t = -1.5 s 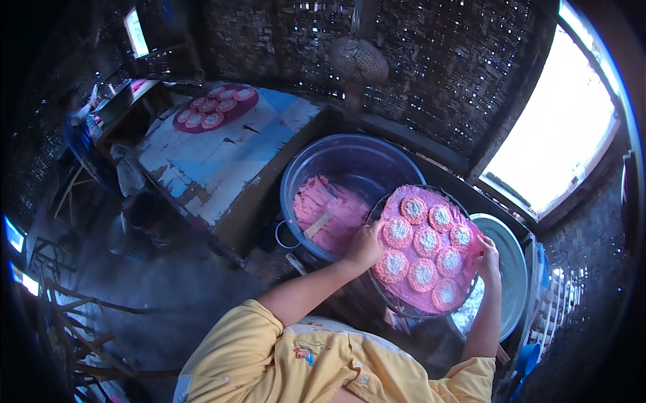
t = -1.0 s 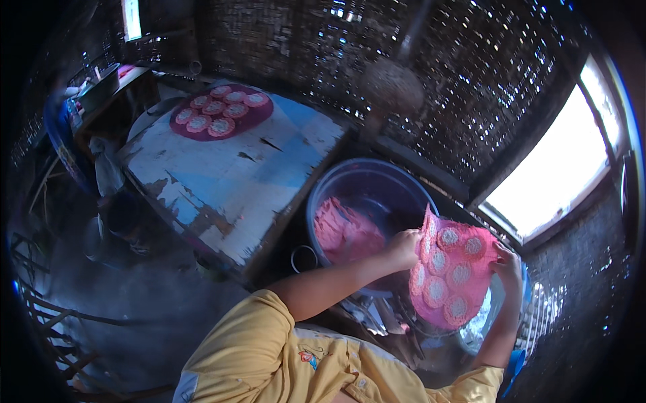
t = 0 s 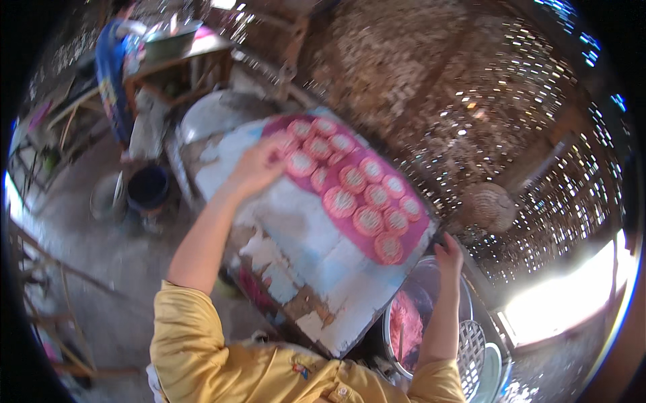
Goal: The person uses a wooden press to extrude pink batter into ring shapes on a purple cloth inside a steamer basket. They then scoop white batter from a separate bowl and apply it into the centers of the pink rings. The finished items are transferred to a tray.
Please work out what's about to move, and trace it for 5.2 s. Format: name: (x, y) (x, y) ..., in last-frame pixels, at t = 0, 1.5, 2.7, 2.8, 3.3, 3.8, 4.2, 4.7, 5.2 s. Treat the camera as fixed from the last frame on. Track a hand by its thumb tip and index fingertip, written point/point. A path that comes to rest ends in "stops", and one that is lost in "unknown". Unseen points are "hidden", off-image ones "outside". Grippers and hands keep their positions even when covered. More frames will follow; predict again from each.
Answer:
round pink-purple liner cloth: hidden (234, 304) (439, 360) (444, 362) (503, 349) (451, 367) stops
left hand: (285, 164)/(286, 139) (201, 276)/(211, 277) (431, 320)/(429, 313) (440, 320)/(439, 314) (492, 319)/(495, 316) (417, 352)/(425, 355) (434, 370)/(443, 362) (432, 388)/(445, 364) (414, 367)/(414, 356)
right hand: (434, 247)/(445, 233) (294, 372)/(285, 345) (475, 373)/(481, 359) (478, 376)/(482, 363) (512, 378)/(516, 374) (462, 391)/(464, 387) (471, 391)/(480, 382) (440, 385)/(454, 370) outside/(438, 394)

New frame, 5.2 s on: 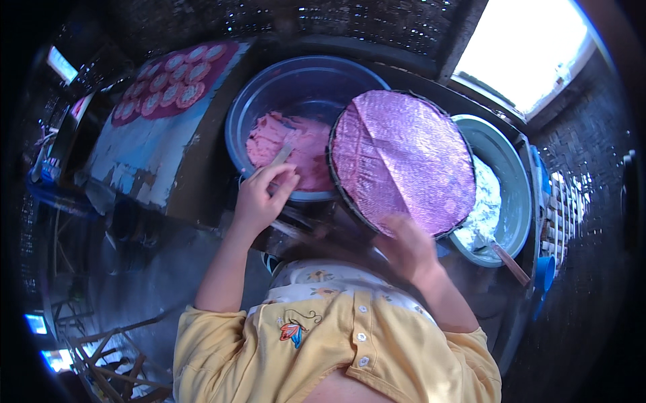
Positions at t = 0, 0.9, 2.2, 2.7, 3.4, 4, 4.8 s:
thin white ring mold: (271, 262) (233, 200) (389, 202) stops
wooden press for white dough: (301, 226) (344, 243) (453, 211) (423, 175) (405, 161) (400, 183) (260, 176)
left hand: (292, 183)/(288, 170) (240, 217)/(238, 213) (357, 93)/(432, 98) (339, 78)/(390, 70) (318, 81)/(360, 65) (315, 101)/(360, 92) (245, 172)/(270, 151)
right hand: (380, 242)/(386, 212) (366, 303)/(367, 240) (478, 259)/(432, 251) (470, 198)/(434, 221) (442, 180)/(432, 209) (435, 210)/(426, 228) (411, 196)/(419, 201)

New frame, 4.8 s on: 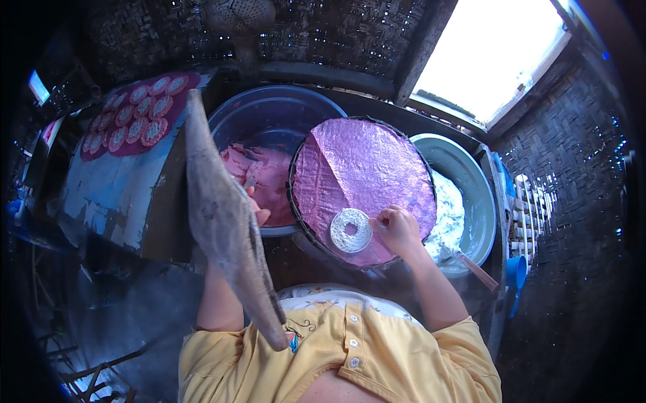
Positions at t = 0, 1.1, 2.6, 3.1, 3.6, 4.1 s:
thin white ring mold: (350, 230) (352, 231) (328, 195) (328, 195) (329, 199) (322, 194)
wooden press for white dough: (226, 220) (185, 272) (260, 258) (281, 259) stops
pink dough press barrel with wooden handles: hidden hidden (354, 272) (402, 314) (455, 255) (362, 189)
pink dough press plunger with wooden handles: hidden hidden hidden (412, 309) (481, 250) (391, 168)
left hand: (211, 215)/(233, 194) (222, 301)/(211, 286) (248, 263)/(237, 256) (264, 272)/(261, 257) (344, 176)/(336, 152) (278, 67)/(340, 52)
right hand: (372, 221)/(380, 224) (374, 221)/(377, 220) (358, 289)/(373, 267) (432, 347)/(434, 323) (476, 325)/(459, 290) (437, 204)/(395, 227)

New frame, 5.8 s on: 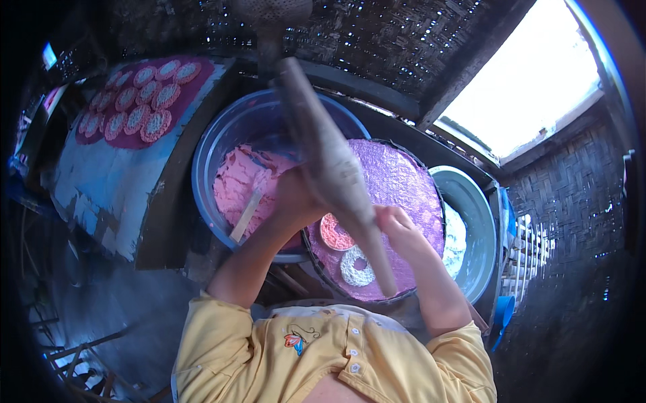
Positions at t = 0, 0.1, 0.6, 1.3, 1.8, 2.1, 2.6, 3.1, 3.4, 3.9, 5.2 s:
thin white ring mold: (340, 230) (343, 224) (346, 208) (345, 183) hidden hidden hidden (345, 183) stops
pink dough press barrel with wooden handles: (328, 189) (281, 207) (231, 243) (234, 252) (313, 240) (298, 234) (102, 284) (100, 260) (107, 254) (112, 254) (224, 234)
pink dough press plunger with wooden handles: (335, 173) (287, 192) (201, 231) (200, 238) (315, 188) (337, 246) (200, 212) (167, 263) (173, 258) (176, 263) (218, 268)
flat wooden spatula with pink dough: (248, 213) (248, 213) (248, 213) (248, 213) (248, 213) (248, 213) (248, 213) (260, 189) (277, 194) (251, 178) (226, 247)
left hand: (337, 201)/(337, 180) (305, 208)/(308, 181) (243, 236)/(224, 228) (230, 232)/(222, 225) (311, 222)/(300, 215) (271, 263)/(267, 243) (122, 291)/(117, 253) (126, 269)/(118, 250) (133, 267)/(127, 244) (142, 269)/(128, 255) (232, 249)/(221, 211)
right hand: (372, 210)/(359, 205) (362, 209)/(364, 205) (371, 202)/(371, 203) (342, 194)/(351, 159) (286, 188)/(289, 118) (327, 255)/(305, 178) (314, 220)/(350, 161) (269, 200)/(274, 197) (286, 216)/(289, 213) (249, 179)/(251, 193) (261, 271)/(233, 241)

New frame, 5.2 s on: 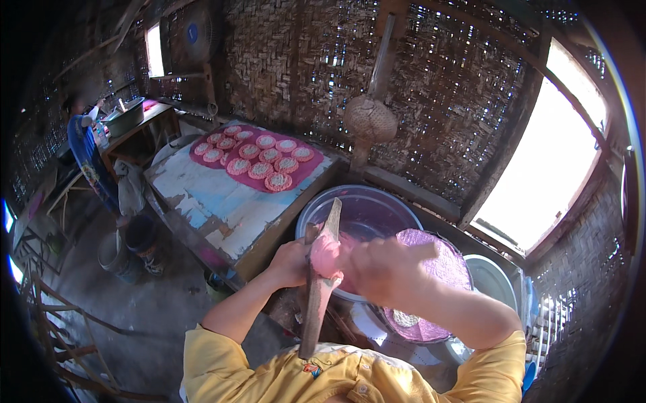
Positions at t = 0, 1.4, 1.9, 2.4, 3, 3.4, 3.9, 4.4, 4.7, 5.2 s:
pink dough press barrel with wooden handles: (323, 264) (298, 234) (310, 238) (298, 236) (235, 214) (240, 205) (357, 263) (386, 279) (420, 241) (441, 250)
pink dough press plunger with wooden handles: (309, 287) (315, 276) (330, 277) (320, 275) (282, 265) (314, 280) (432, 252) (415, 260) (450, 228) (470, 229)
flat wooden spatula with pink dough: (348, 252) (379, 183) (358, 232) (347, 235) (350, 224) (328, 260) stops
left hand: (327, 274)/(325, 250) (312, 242)/(311, 219) (316, 233)/(313, 217) (311, 231)/(306, 213) (258, 231)/(250, 217) (256, 235)/(265, 214) (360, 278)/(364, 257) (392, 291)/(398, 269) (419, 261)/(428, 235) (436, 178)/(449, 156)
right hand: (363, 271)/(354, 248) (407, 210)/(407, 195) (378, 257)/(384, 245) (373, 255)/(375, 238) (368, 257)/(366, 244) (345, 259)/(292, 278) (413, 284)/(438, 224) (396, 309)/(417, 264) (460, 280)/(437, 255) (500, 277)/(447, 278)

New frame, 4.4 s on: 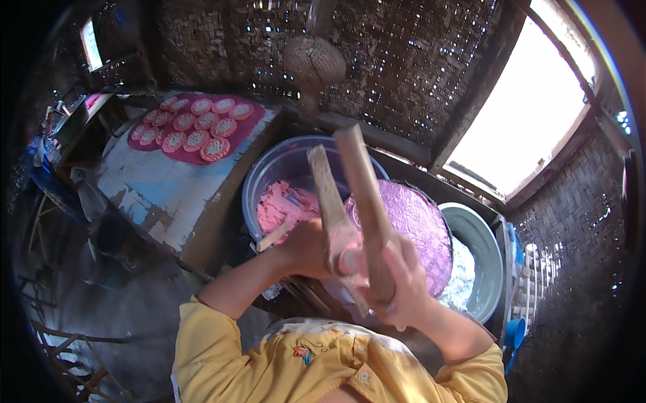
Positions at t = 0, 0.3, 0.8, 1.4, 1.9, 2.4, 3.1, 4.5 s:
pink dough press barrel with wooden handles: (345, 252) (383, 199) (411, 211) (382, 197) (392, 203) (386, 193) (402, 264) (229, 263)
pink dough press plunger with wooden handles: (376, 232) (420, 183) (445, 184) (404, 186) (412, 193) (410, 182) (421, 258) (201, 259)
left hand: (354, 266)/(359, 238) (384, 225)/(393, 191) (396, 121)/(413, 94) (335, 118)/(354, 120) (345, 128)/(361, 134) (338, 91)/(372, 93) (359, 169)/(392, 169) (229, 237)/(221, 232)
right hand: (360, 291)/(376, 243) (437, 252)/(407, 214) (486, 241)/(421, 239) (432, 225)/(410, 228) (434, 231)/(426, 237) (437, 234)/(412, 243) (441, 295)/(429, 308) (383, 213)/(384, 217)

